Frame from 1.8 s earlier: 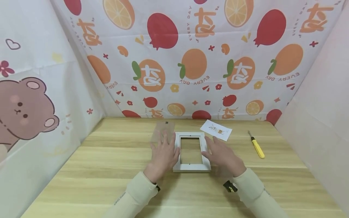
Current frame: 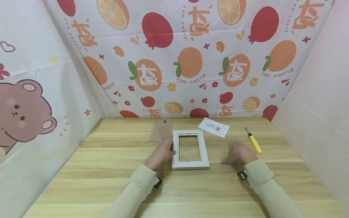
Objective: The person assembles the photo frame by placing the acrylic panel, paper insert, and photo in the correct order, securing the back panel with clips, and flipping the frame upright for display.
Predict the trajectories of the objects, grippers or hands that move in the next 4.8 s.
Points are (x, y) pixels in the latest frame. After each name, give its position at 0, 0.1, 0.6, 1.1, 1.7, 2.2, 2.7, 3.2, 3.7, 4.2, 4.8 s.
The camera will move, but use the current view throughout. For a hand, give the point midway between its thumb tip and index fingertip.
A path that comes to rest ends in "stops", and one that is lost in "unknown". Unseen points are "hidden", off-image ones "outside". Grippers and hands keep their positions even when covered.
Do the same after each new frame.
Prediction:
clear acrylic panel: (223, 161) (223, 161) (223, 161) (223, 161) (224, 159) (226, 148) (214, 139) (192, 145) (190, 148) stops
right hand: (218, 159) (217, 160) (220, 161) (218, 161) (220, 160) (226, 145) (211, 133) (193, 138) (191, 141) (189, 142) (187, 145)

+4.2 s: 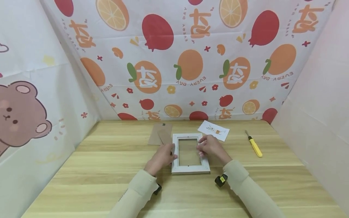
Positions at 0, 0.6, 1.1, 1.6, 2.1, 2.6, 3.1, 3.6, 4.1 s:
right hand: (188, 146) (187, 149) (187, 150) (185, 152) (185, 150) (186, 155) (185, 154) (186, 155) (188, 157)

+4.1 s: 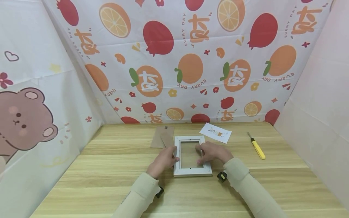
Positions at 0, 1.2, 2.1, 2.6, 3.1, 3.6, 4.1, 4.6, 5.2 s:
white printed photo card: (216, 133) (216, 133) (215, 133) (220, 138) (225, 144) (227, 146) (222, 145) (219, 145) (214, 140)
right hand: (190, 160) (209, 140) (212, 140) (215, 142) (216, 142) (217, 141) (213, 139) (212, 138) (208, 136)

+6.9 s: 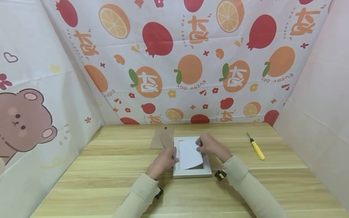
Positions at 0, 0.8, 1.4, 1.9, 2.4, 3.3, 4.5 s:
right hand: (187, 148) (187, 151) (185, 152) (184, 154) stops

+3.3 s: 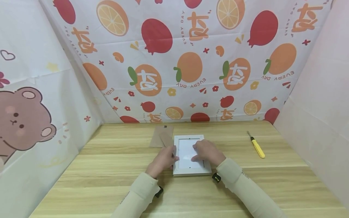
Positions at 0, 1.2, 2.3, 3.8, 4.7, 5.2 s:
left hand: (169, 159) (169, 155) (169, 153) (169, 154) (144, 139) (149, 139)
right hand: (183, 155) (184, 155) (184, 153) (195, 152) stops

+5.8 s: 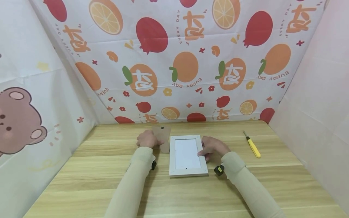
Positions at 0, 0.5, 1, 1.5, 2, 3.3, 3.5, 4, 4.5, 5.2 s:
brown backing board with stand: (160, 139) (156, 141) (151, 145) (150, 147) (155, 147) (176, 153) (178, 154) (182, 157) (184, 157) (187, 154)
left hand: (149, 141) (141, 142) (130, 150) (129, 153) (134, 153) (153, 155) (155, 156) (162, 160) (164, 159) (167, 158)

